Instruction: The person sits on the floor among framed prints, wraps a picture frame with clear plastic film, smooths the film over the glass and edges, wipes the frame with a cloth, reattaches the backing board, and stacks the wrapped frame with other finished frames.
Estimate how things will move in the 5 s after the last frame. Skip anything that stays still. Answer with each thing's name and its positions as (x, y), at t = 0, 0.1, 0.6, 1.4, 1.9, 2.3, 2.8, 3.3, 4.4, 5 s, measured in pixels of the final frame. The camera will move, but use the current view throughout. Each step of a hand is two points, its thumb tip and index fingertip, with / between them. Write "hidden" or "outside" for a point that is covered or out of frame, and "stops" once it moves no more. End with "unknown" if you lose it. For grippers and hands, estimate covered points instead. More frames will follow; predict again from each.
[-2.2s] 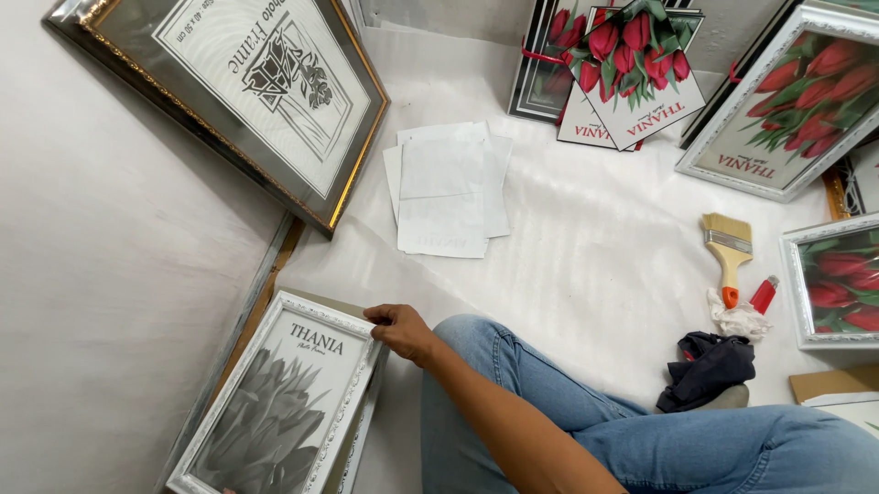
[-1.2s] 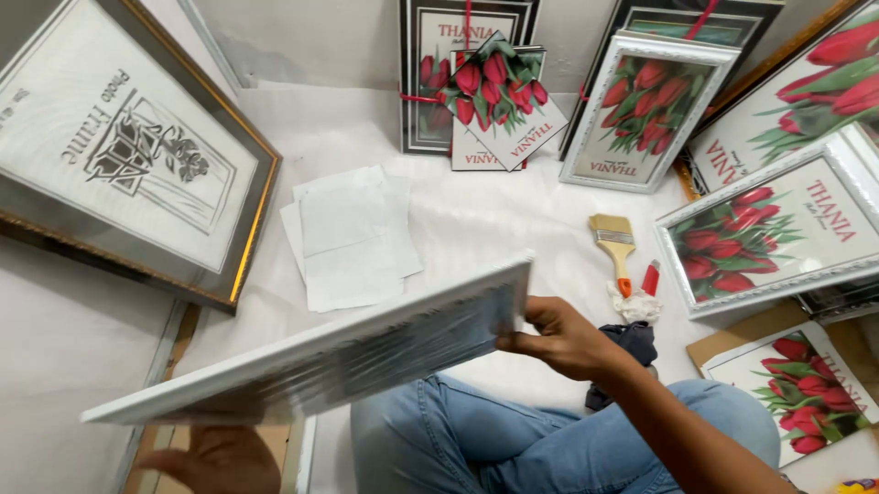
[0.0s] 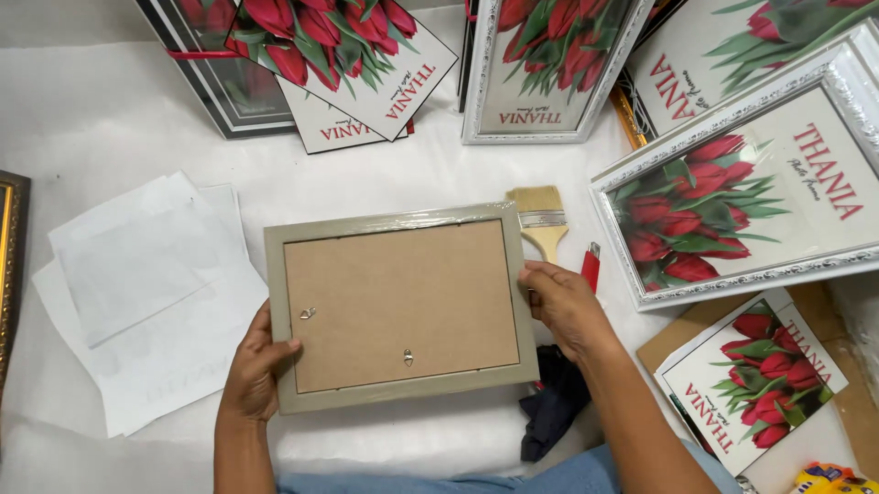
silver-white picture frame: (401, 306) (402, 312) (403, 322) (404, 324) (401, 326) (394, 337) stops
red utility knife: (591, 268) (591, 268) (591, 268) (591, 268) (591, 268) (594, 266) (597, 263) (641, 241) (436, 399) (436, 400)
left hand: (296, 349)/(288, 296) (306, 339)/(290, 305) (316, 342)/(295, 320) (317, 342)/(304, 348) (314, 345)/(301, 350) (323, 347)/(314, 347) (325, 335)/(315, 333) (330, 334)/(320, 326) (398, 360)/(409, 349) (400, 366)/(408, 348)
right hand: (527, 276)/(518, 267) (507, 284)/(505, 268) (502, 306)/(507, 268) (497, 297)/(511, 285) (495, 299)/(508, 287) (554, 263)/(565, 260) (589, 286)/(609, 276) (613, 248)/(628, 215) (435, 384)/(433, 387) (432, 386)/(427, 389)

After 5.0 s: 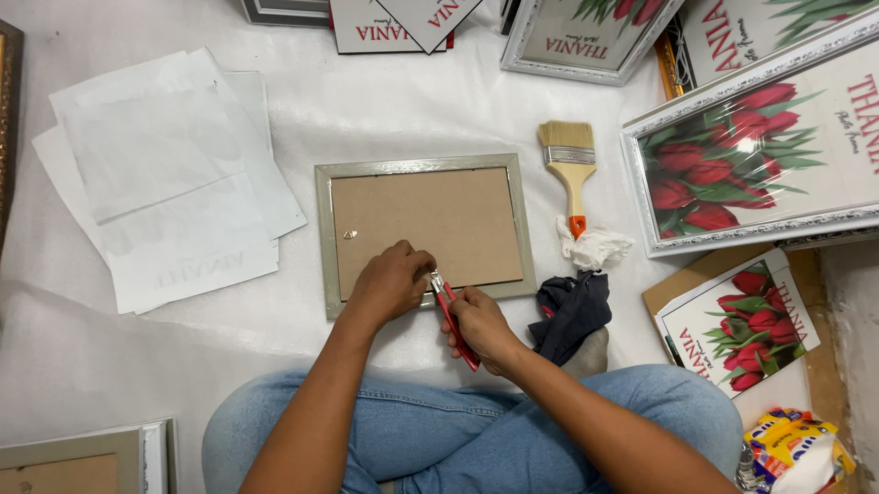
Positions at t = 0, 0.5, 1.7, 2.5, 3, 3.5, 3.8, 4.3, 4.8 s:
brown backing board: (426, 231) (426, 232) (427, 224) (441, 221) (438, 201) (431, 226) (438, 227) (411, 84) (425, 94)
left hand: (421, 283)/(429, 268) (416, 296)/(428, 245) (421, 274)/(436, 245) (418, 239)/(428, 230) (368, 217)/(299, 190) (313, 218)/(317, 225) (321, 243)/(327, 221) (338, 116)/(341, 97) (392, 156)/(361, 120)
right hand: (453, 304)/(445, 308) (452, 305)/(444, 310) (455, 341)/(452, 302) (459, 332)/(456, 309) (458, 334)/(456, 315) (457, 334)/(455, 317) (458, 332)/(455, 316) (459, 342)/(458, 336) (473, 341)/(470, 333)

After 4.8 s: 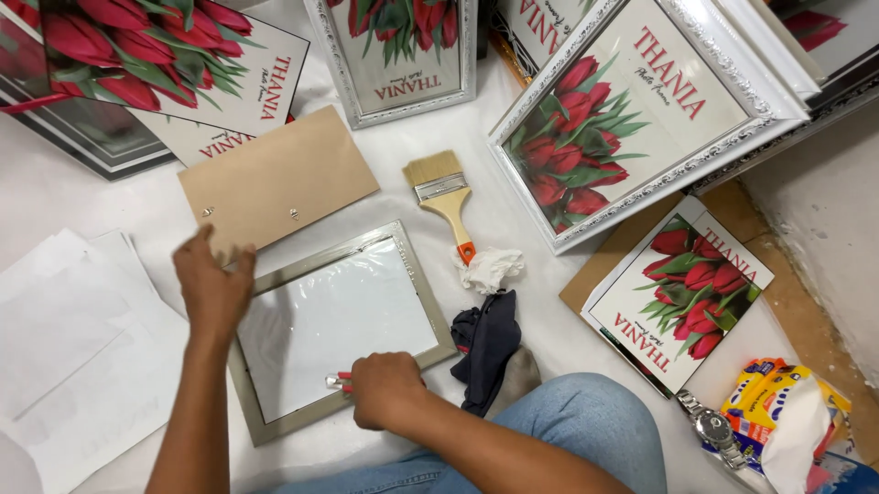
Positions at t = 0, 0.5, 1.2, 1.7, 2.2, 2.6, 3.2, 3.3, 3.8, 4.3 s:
clear plastic film: (341, 329) (341, 329) (341, 329) (330, 335) (322, 326) (311, 248) (309, 212) (302, 213) (268, 234) (268, 234)
red utility knife: (342, 383) (409, 282) (403, 310) (391, 326) (376, 275) (409, 229) (400, 249) (405, 244) (425, 243) (452, 265)
left hand: (245, 255)/(206, 233) (268, 382)/(232, 378) (323, 412)/(281, 367) (301, 395)/(293, 399) (267, 348)/(264, 350) (240, 238)/(235, 239) (235, 208)/(229, 208) (232, 209)/(212, 197) (279, 423)/(243, 384) (302, 403)/(239, 371)
right hand: (378, 405)/(379, 394) (420, 307)/(432, 288) (425, 327)/(426, 298) (414, 342)/(420, 319) (377, 290)/(376, 282) (401, 244)/(417, 221) (407, 270)/(404, 242) (413, 269)/(410, 237) (426, 274)/(428, 255) (395, 334)/(395, 275)

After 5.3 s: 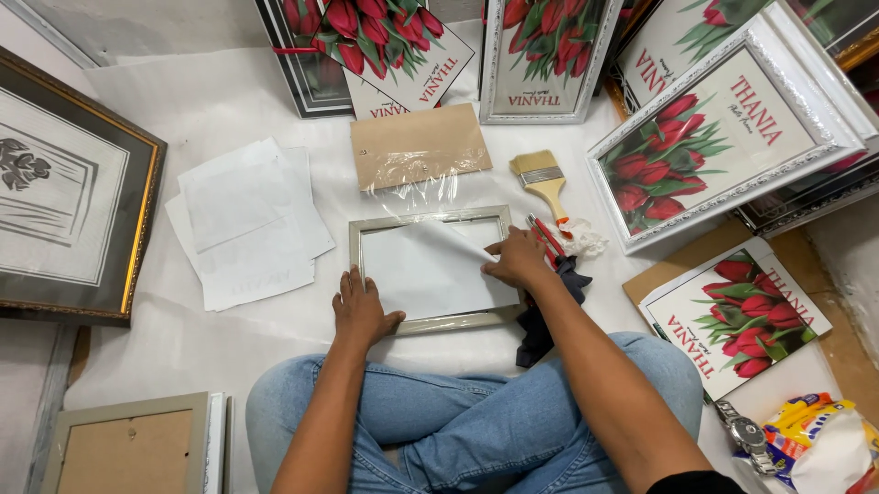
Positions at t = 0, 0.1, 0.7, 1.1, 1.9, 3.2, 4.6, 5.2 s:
white paper insert with gray tulip print: (431, 270) (434, 266) (395, 234) (252, 220) (258, 228) (252, 237) stops
paintbrush with orange-tipped handle: (543, 181) (543, 181) (543, 181) (543, 181) (543, 181) (549, 179) (575, 247) (498, 260)
left hand: (404, 314)/(368, 281) (404, 309)/(369, 278) (326, 261)/(324, 268) (260, 260)/(253, 264) (273, 277)/(275, 274) (319, 254)/(301, 256) (388, 303)/(366, 291) (449, 341)/(443, 331)
right hand: (485, 266)/(487, 252) (490, 258)/(485, 247) (501, 223)/(512, 205) (498, 221)/(506, 216) (501, 231)/(509, 224) (561, 213)/(578, 208) (579, 257)/(580, 241) (513, 285)/(513, 257)

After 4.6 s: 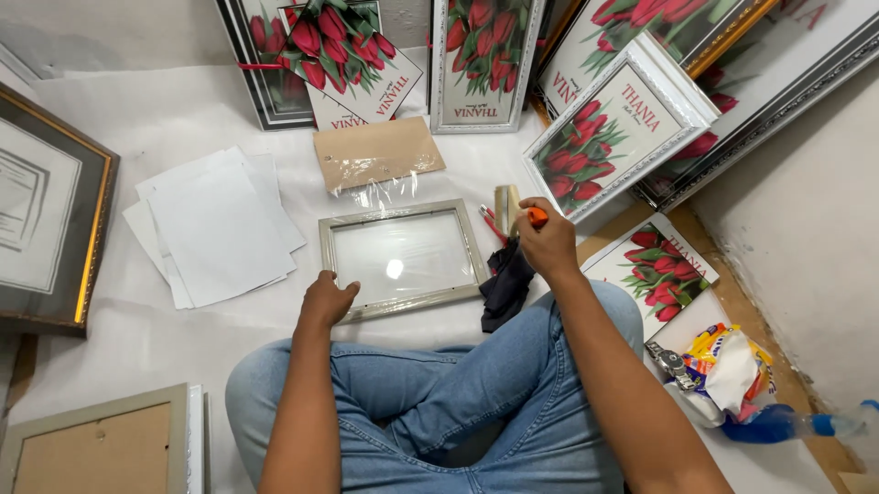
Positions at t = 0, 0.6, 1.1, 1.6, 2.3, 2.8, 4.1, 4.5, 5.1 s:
paintbrush with orange-tipped handle: (516, 213) (464, 201) (473, 244) (384, 241) (348, 216) (388, 201) (394, 219) (370, 214) (347, 214)
left hand: (355, 284)/(332, 278) (415, 307)/(409, 303) (426, 337)/(417, 332) (291, 220)/(280, 218) (306, 218)/(291, 219) (312, 218)/(296, 220) (313, 217)/(296, 221) (302, 216)/(289, 222) (303, 215)/(290, 220)
right hand: (520, 218)/(520, 207) (475, 210)/(473, 193) (472, 228)/(477, 235) (392, 260)/(398, 257) (360, 242)/(359, 243) (397, 218)/(400, 221) (400, 266)/(392, 251) (386, 232)/(386, 228) (352, 229)/(354, 232)

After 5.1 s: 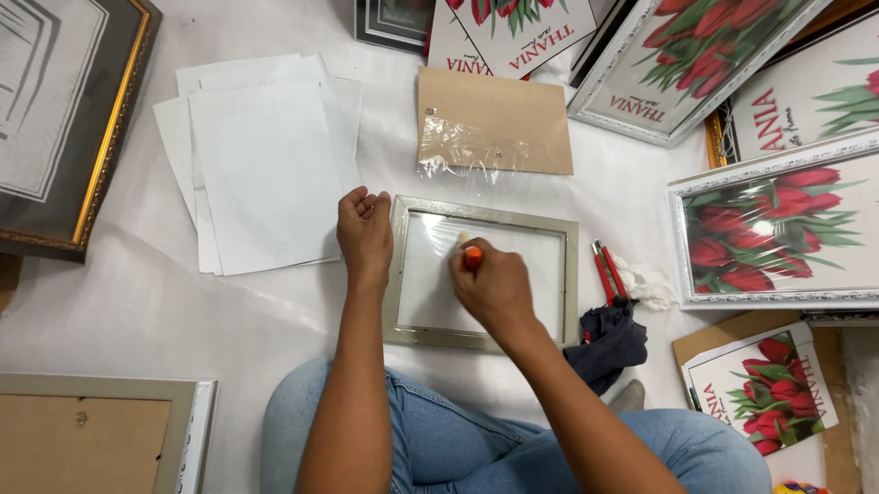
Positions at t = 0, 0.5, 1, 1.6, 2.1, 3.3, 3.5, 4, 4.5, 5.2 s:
paintbrush with orange-tipped handle: (466, 251) (561, 296) (537, 300) (525, 283) (543, 265) (434, 283) (454, 268) (507, 284) (451, 298) (425, 342)
right hand: (455, 255)/(452, 255) (549, 299)/(555, 300) (536, 303)/(536, 296) (512, 286)/(515, 287) (534, 274)/(538, 269) (452, 285)/(442, 276) (461, 276)/(453, 268) (521, 284)/(517, 281) (479, 301)/(470, 299) (446, 352)/(438, 343)

